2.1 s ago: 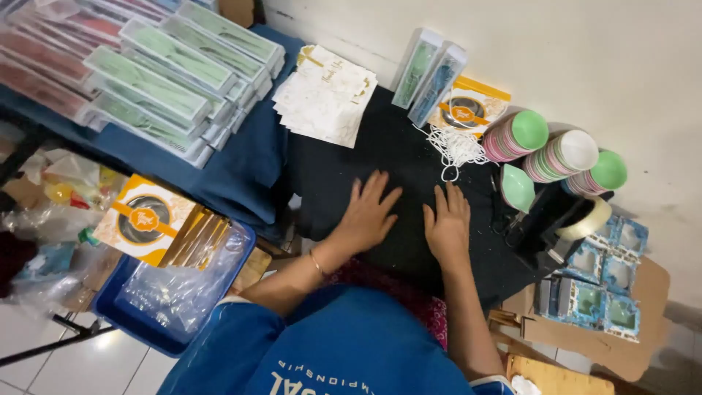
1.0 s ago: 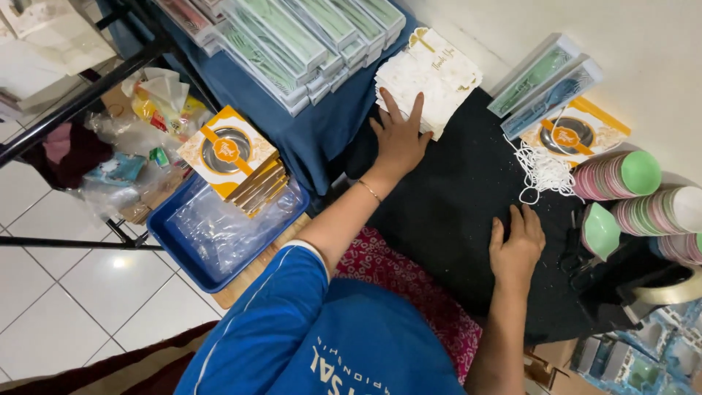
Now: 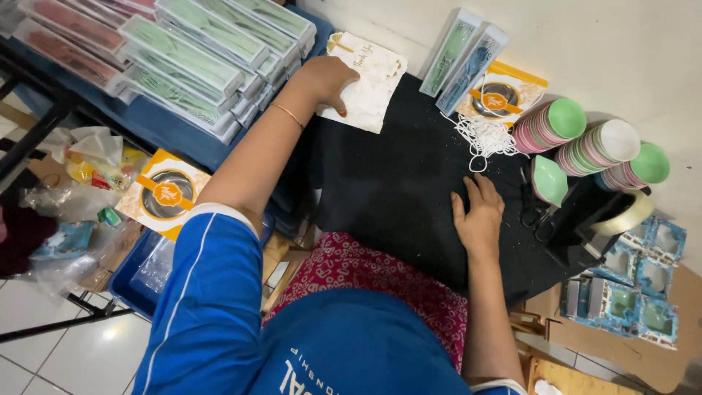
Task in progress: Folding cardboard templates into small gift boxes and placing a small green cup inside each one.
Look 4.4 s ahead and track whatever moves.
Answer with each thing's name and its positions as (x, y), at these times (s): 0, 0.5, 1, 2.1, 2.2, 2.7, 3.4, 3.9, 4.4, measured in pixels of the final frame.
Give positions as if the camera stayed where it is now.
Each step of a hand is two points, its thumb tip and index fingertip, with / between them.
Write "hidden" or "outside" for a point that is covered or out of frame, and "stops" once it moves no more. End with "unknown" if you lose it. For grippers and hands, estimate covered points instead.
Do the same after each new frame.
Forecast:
white and gold cardboard gift box: (362, 79) (364, 78) (362, 79) (357, 79) (358, 80) (355, 94) (450, 178) (465, 185) (496, 200)
left hand: (338, 115)/(344, 87) (347, 109)/(359, 80) (338, 103)/(344, 81) (338, 91)/(352, 79) (343, 88)/(358, 74) (370, 72)/(377, 50) (421, 165)/(423, 148) (429, 174)/(435, 151) (453, 201)/(435, 150)
right hand: (453, 196)/(466, 180) (453, 195)/(465, 179) (452, 196)/(465, 180) (454, 193)/(465, 181) (455, 193)/(466, 179) (459, 200)/(469, 186) (488, 198)/(497, 182) (481, 198)/(496, 177) (516, 230)/(505, 185)

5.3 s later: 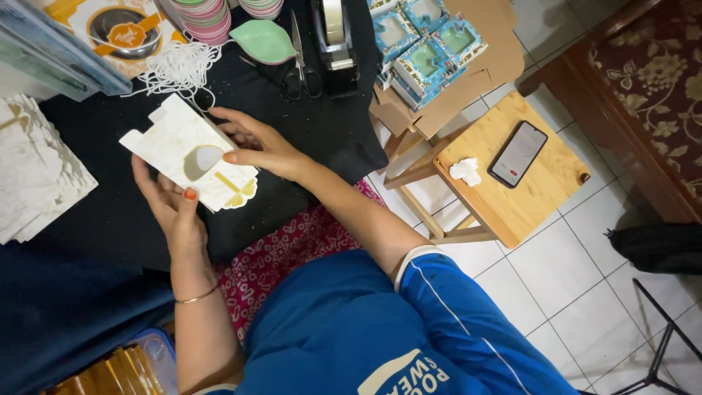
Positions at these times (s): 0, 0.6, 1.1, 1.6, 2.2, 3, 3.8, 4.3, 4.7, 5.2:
white and gold cardboard gift box: (189, 153) (181, 161) (187, 170) (188, 170) (231, 183) (196, 222) (244, 213) (242, 238) (251, 246) (233, 255)
left hand: (188, 187)/(131, 152) (183, 193)/(129, 161) (152, 206)/(159, 178) (197, 217)/(126, 163) (232, 232)/(152, 190) (228, 245)/(197, 227) (246, 251)/(249, 234) (263, 260)/(211, 215) (268, 269)/(231, 227) (259, 299)/(193, 238)
right hand: (225, 160)/(211, 111) (221, 163)/(206, 110) (229, 134)/(211, 117) (236, 144)/(221, 119) (273, 132)/(258, 112) (232, 268)/(223, 236) (254, 228)/(242, 227) (272, 218)/(260, 210) (259, 233)/(244, 228) (320, 246)/(276, 219)

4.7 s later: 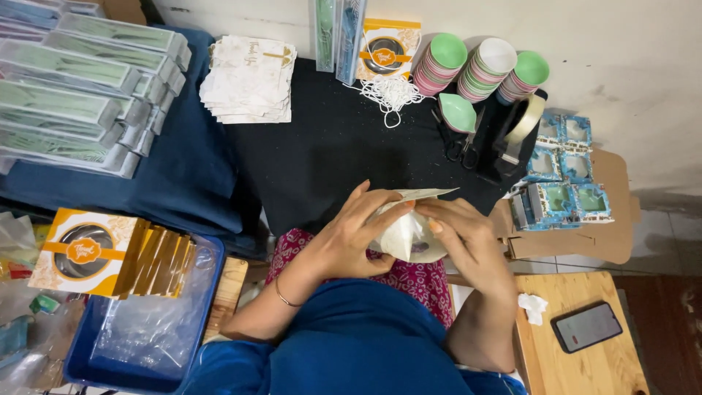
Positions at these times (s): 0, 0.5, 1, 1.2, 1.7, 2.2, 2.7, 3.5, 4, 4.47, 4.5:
white and gold cardboard gift box: (408, 225) (407, 220) (412, 234) (413, 238) (413, 238) (407, 224) (410, 215) (396, 208) (403, 215) stops
left hand: (388, 253)/(411, 203) (389, 263)/(396, 192) (392, 275)/(400, 205) (390, 277)/(401, 212) (388, 271)/(404, 221) (387, 253)/(401, 216) (397, 246)/(408, 233) (395, 249)/(390, 157) (406, 251)/(419, 194) (401, 245)/(416, 220) (401, 244)/(415, 219)
right hand: (435, 217)/(416, 210) (492, 248)/(445, 218) (535, 251)/(443, 238) (518, 249)/(480, 195) (510, 255)/(429, 225) (459, 258)/(453, 243) (417, 219)/(447, 177) (393, 242)/(426, 187) (446, 214)/(450, 196) (458, 212)/(459, 208) (458, 212)/(459, 208)

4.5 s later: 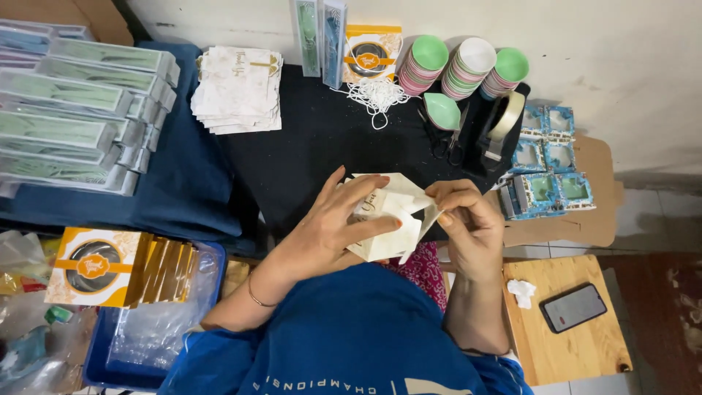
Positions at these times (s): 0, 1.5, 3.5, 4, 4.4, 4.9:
white and gold cardboard gift box: (386, 217) (383, 202) (352, 203) (339, 189) (337, 187) (352, 198)
left hand: (384, 250)/(396, 225) (390, 241)/(389, 176) (357, 199)/(353, 165) (304, 157)/(333, 164) (305, 162)/(334, 167) (317, 155)/(344, 181)
right hand: (439, 214)/(441, 210) (387, 242)/(394, 212) unknown

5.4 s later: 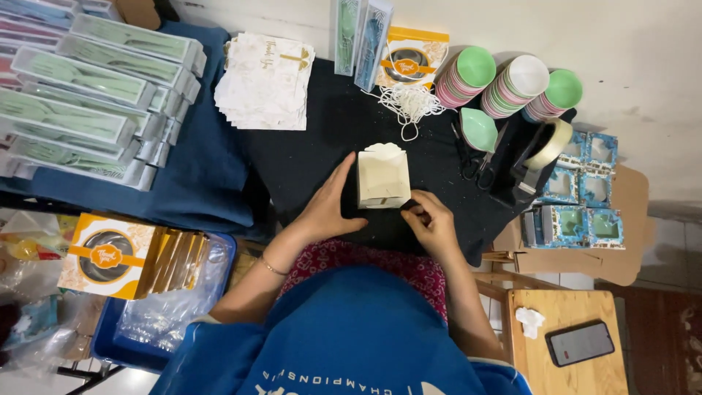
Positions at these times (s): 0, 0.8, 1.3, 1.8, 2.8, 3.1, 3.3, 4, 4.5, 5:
white and gold cardboard gift box: (383, 178) (386, 183) (389, 188) (391, 184) (391, 184) (393, 184) (397, 188) (393, 178) (389, 189) (390, 178)
small round green cup: (476, 66) (476, 66) (476, 66) (476, 66) (472, 88) (414, 176) (426, 183) (407, 209) (408, 180) (394, 180)
left hand: (364, 223)/(354, 152) (374, 213)/(375, 164) (377, 214)/(381, 175) (376, 213)/(360, 152) (366, 214)/(355, 151) (387, 210)/(371, 147) (416, 214)/(401, 155) (395, 227)/(404, 162) (381, 212)/(387, 180) (373, 206)/(380, 202)
right hand: (405, 212)/(406, 194) (401, 203)/(409, 173) (412, 204)/(409, 183) (448, 171)/(443, 161) (489, 107)/(479, 109) (438, 186)/(426, 190) (449, 198)/(435, 201) (409, 231)/(428, 191) (414, 193)/(416, 164) (389, 198)/(394, 168)

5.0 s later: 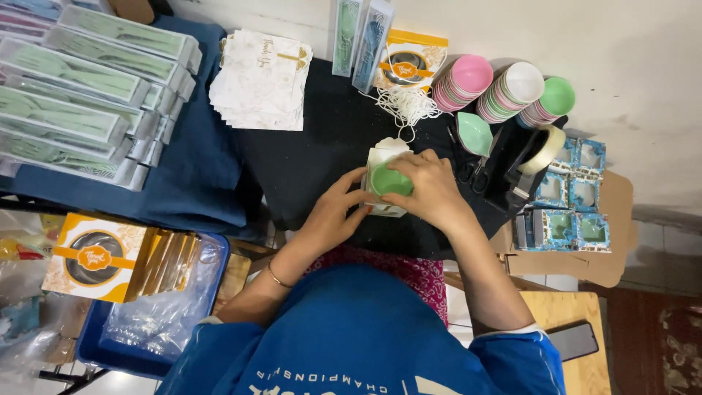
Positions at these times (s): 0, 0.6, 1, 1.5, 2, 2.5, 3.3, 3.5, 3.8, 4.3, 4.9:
white and gold cardboard gift box: (386, 179) (387, 182) (385, 186) (385, 186) (383, 184) (385, 187) (383, 181) (382, 181) (384, 181) (382, 178) (379, 192)
left hand: (369, 207)/(375, 203) (367, 208)/(376, 201) (365, 208)/(373, 185) (362, 209)/(367, 203) (367, 210)/(372, 208) (368, 217)/(370, 216) (371, 219)/(377, 179) (370, 210)/(378, 179) (368, 198)/(375, 174) (373, 191)/(360, 136) (369, 194)/(370, 183)
right hand: (384, 199)/(389, 169) (398, 178)/(394, 177) (401, 178)/(392, 178) (419, 182)/(415, 176) (402, 198)/(410, 170) (394, 197)/(403, 175) (389, 219)/(388, 191) (394, 207)/(387, 193) (390, 204)/(389, 192) (387, 196)/(417, 148) (384, 204)/(393, 183)

